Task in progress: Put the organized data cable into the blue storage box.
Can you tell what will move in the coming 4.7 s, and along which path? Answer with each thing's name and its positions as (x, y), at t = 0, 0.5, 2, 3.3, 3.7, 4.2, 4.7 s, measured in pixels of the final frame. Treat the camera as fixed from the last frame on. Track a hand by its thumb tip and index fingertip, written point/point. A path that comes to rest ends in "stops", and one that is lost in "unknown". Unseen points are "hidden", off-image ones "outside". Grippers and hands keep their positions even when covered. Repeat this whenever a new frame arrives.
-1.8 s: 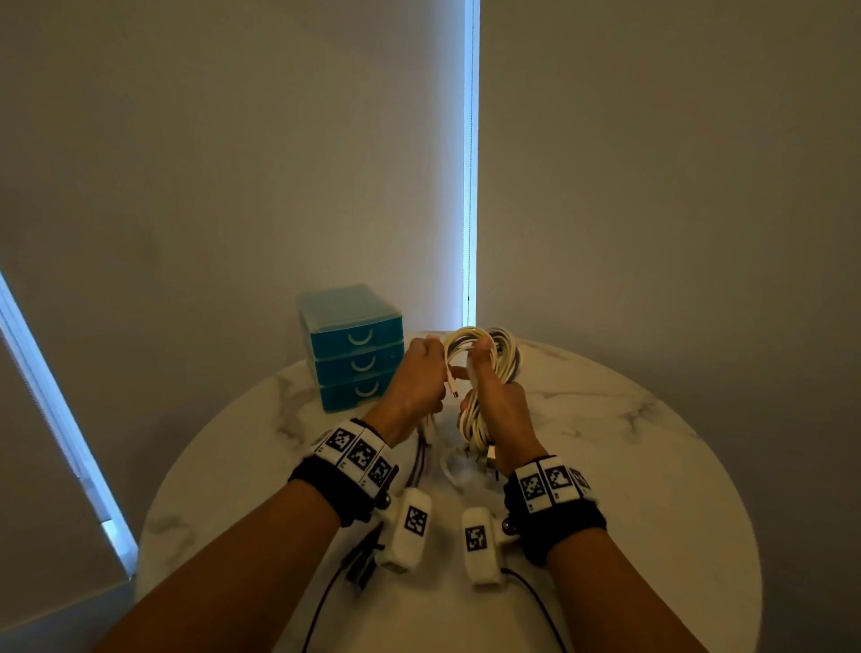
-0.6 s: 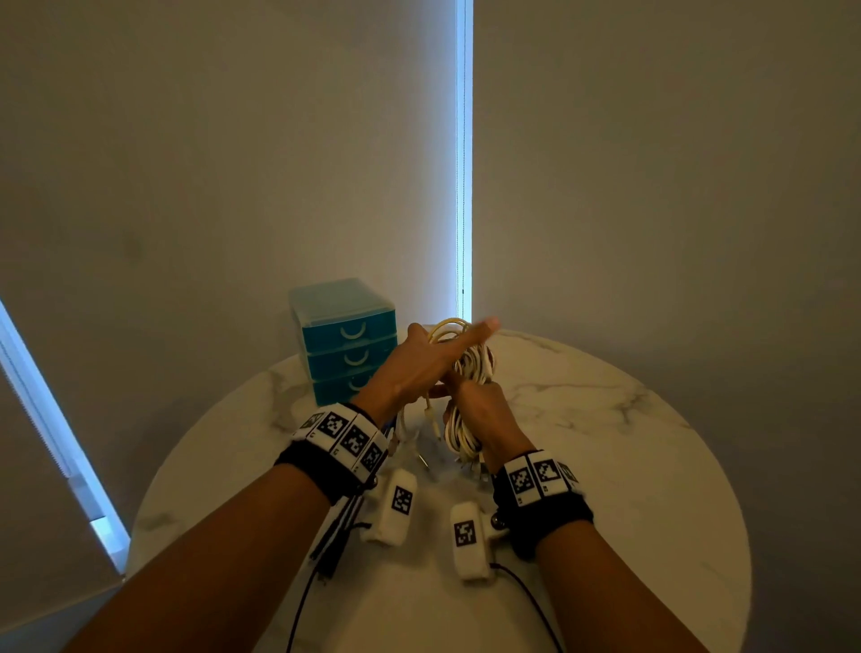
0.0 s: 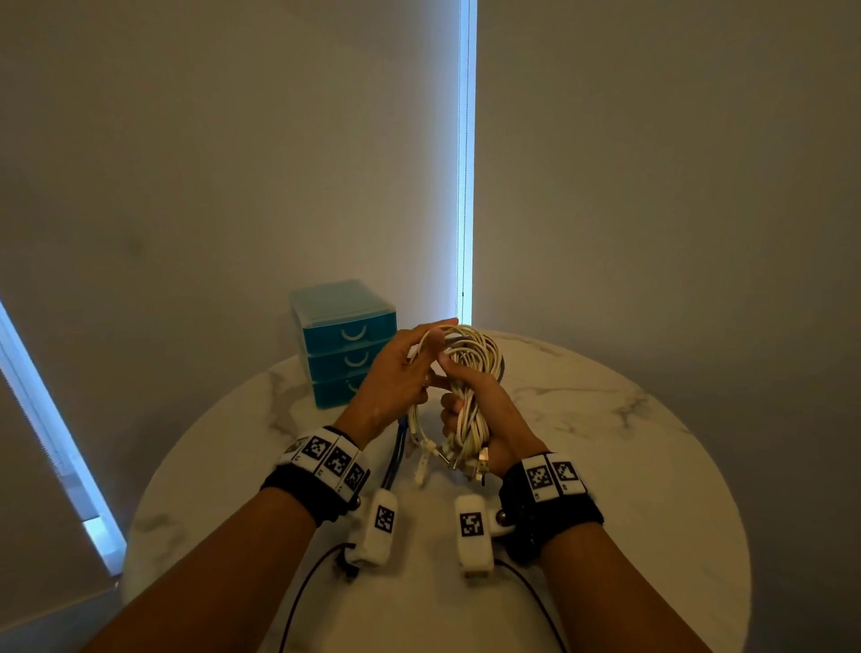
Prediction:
coiled bundle of data cables: (468, 390) (486, 383) (532, 377) (466, 368) (472, 394) (487, 395) (506, 402)
blue three-drawer storage box: (344, 342) (344, 342) (344, 342) (344, 342) (344, 342) (344, 334) (361, 366)
left hand: (439, 327)/(454, 319) (457, 325)/(485, 328) (477, 389)/(477, 396) (441, 355)/(447, 391) (408, 327)/(412, 336) (399, 372)/(370, 337) (424, 301)/(401, 322)
right hand: (441, 359)/(424, 382) (474, 334)/(466, 360) (523, 329)/(518, 358) (428, 398)/(454, 383) (455, 396)/(450, 409) (475, 360)/(472, 362) (498, 373)/(491, 374)

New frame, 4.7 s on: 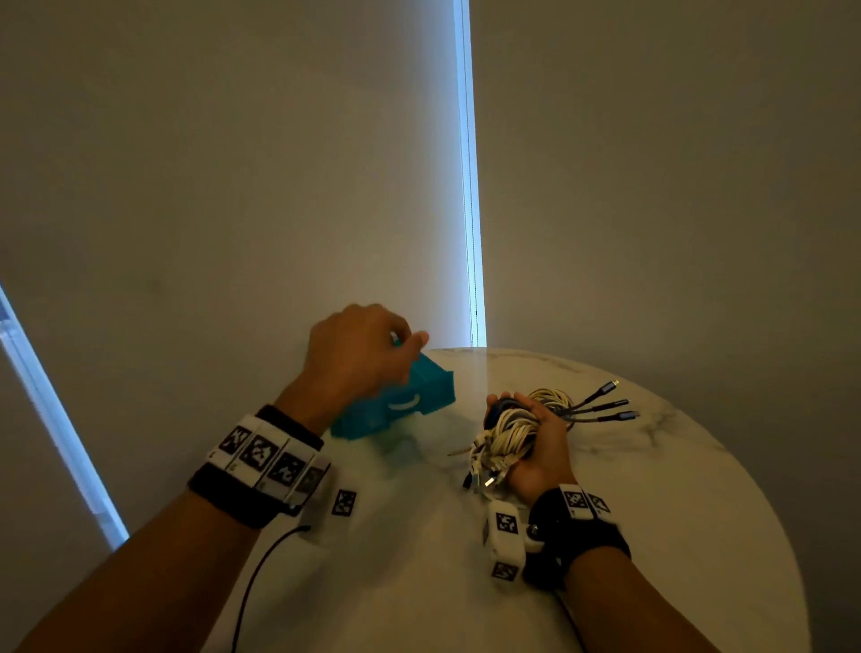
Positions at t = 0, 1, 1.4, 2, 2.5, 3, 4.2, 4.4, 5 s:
coiled bundle of data cables: (522, 427) (593, 376) (459, 341) (421, 396) (413, 419) stops
blue three-drawer storage box: (370, 397) (353, 434) (339, 450) (316, 457) (309, 465) (313, 463) (321, 456) stops
left hand: (429, 328)/(407, 351) (380, 363)/(380, 349) (379, 390)/(383, 354) (366, 358)/(373, 355) (377, 391)/(382, 361) (392, 381)/(385, 367) (371, 432)/(384, 357) (371, 432)/(379, 356) (356, 433)/(376, 364)
right hand: (512, 396)/(504, 398) (567, 345)/(567, 358) (422, 315)/(416, 323) (428, 433)/(442, 407) (405, 445)/(417, 389) (384, 451)/(415, 386) (366, 448)/(382, 387) (368, 445)/(378, 376) (368, 433)/(369, 362)

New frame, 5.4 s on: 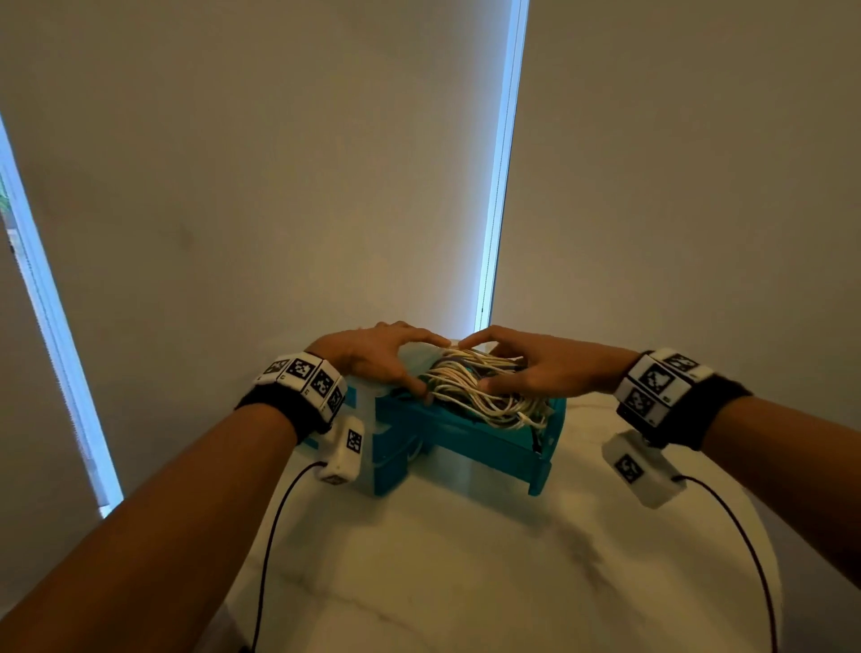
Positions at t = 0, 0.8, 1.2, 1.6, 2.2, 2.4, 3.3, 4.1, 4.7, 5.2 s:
coiled bundle of data cables: (482, 388) (475, 396) (478, 397) (479, 397) (460, 400) (452, 420) (425, 378) (439, 402) (439, 401) (431, 402)
blue three-drawer storage box: (377, 417) (380, 418) (378, 417) (376, 418) (382, 418) (374, 388) (367, 391) (372, 414) stops
left hand: (432, 397)/(446, 346) (433, 402)/(463, 344) (439, 395)/(456, 345) (436, 392)/(454, 347) (461, 360)/(451, 367) (464, 385)/(475, 354) (433, 344)/(427, 344) (431, 372)/(437, 369) (448, 360)/(442, 368) (433, 378)/(437, 374)
right hand: (477, 382)/(461, 346) (477, 372)/(477, 368) (491, 361)/(485, 357) (515, 440)/(504, 356) (472, 382)/(460, 374) (474, 422)/(460, 417) (462, 427)/(452, 370) (490, 443)/(454, 388) (492, 446)/(442, 377) (489, 452)/(439, 395)

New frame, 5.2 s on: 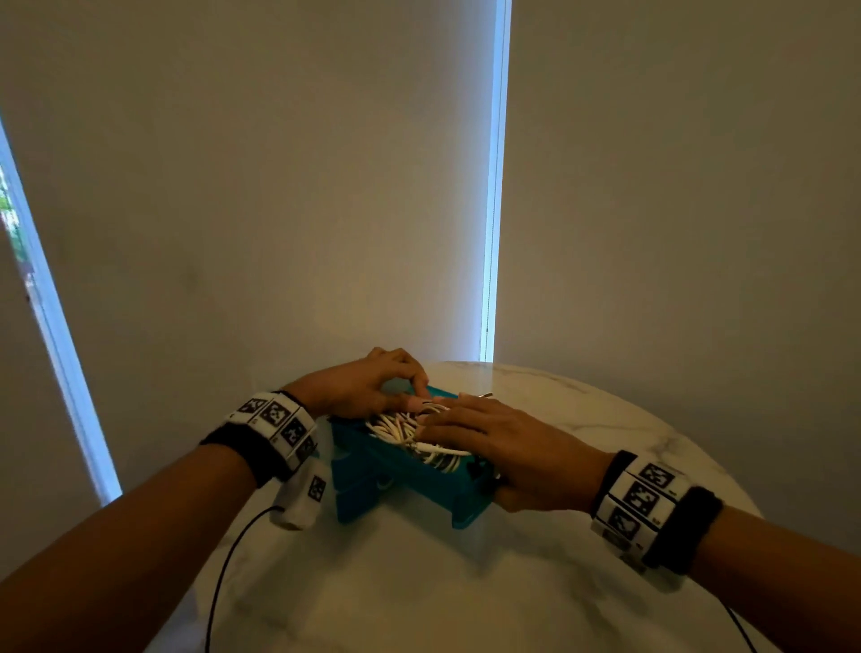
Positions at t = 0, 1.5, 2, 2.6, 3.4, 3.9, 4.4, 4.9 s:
coiled bundle of data cables: (417, 432) (388, 416) (382, 420) (397, 405) (398, 411) (402, 406) (395, 408) (384, 406)
left hand: (420, 407)/(425, 403) (393, 353)/(421, 368) (383, 345)/(417, 364) (381, 346)/(413, 365) (408, 403)/(376, 368) (413, 439)/(384, 367) (403, 425)/(381, 370) (395, 419)/(381, 366)
right hand: (478, 483)/(422, 425) (425, 462)/(408, 419) (414, 452)/(389, 399) (391, 475)/(357, 415) (443, 432)/(402, 417) (428, 424)/(422, 375) (422, 419)/(409, 398) (415, 423)/(388, 415)

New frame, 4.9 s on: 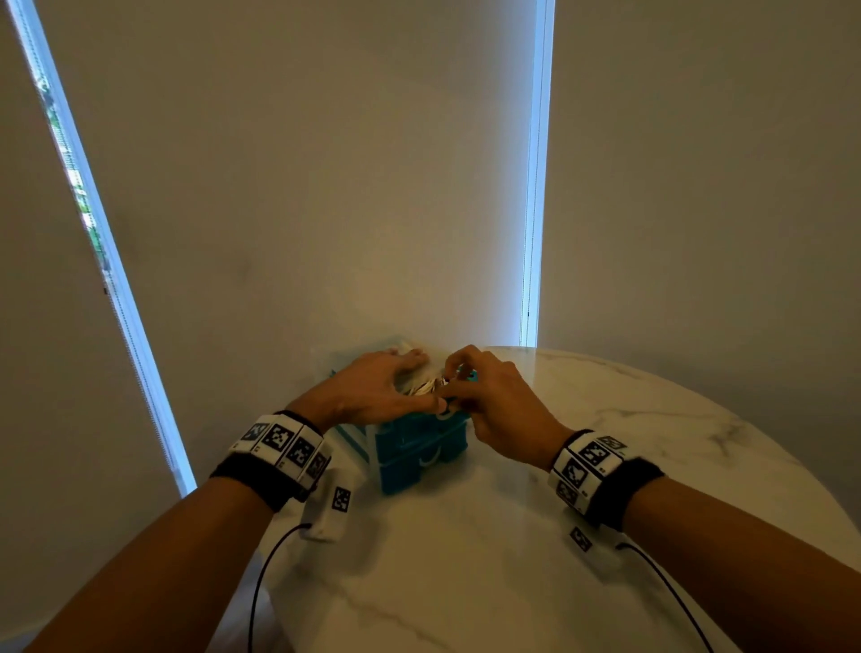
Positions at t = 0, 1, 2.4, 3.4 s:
blue three-drawer storage box: (401, 420) (400, 417) (406, 410) (469, 374)
left hand: (442, 401)/(426, 350) (431, 407)/(428, 353) (436, 397)/(417, 342) (472, 350)/(476, 330)
right hand: (461, 407)/(435, 398) (454, 398)/(426, 382) (436, 390)/(419, 383) (456, 432)/(464, 448)

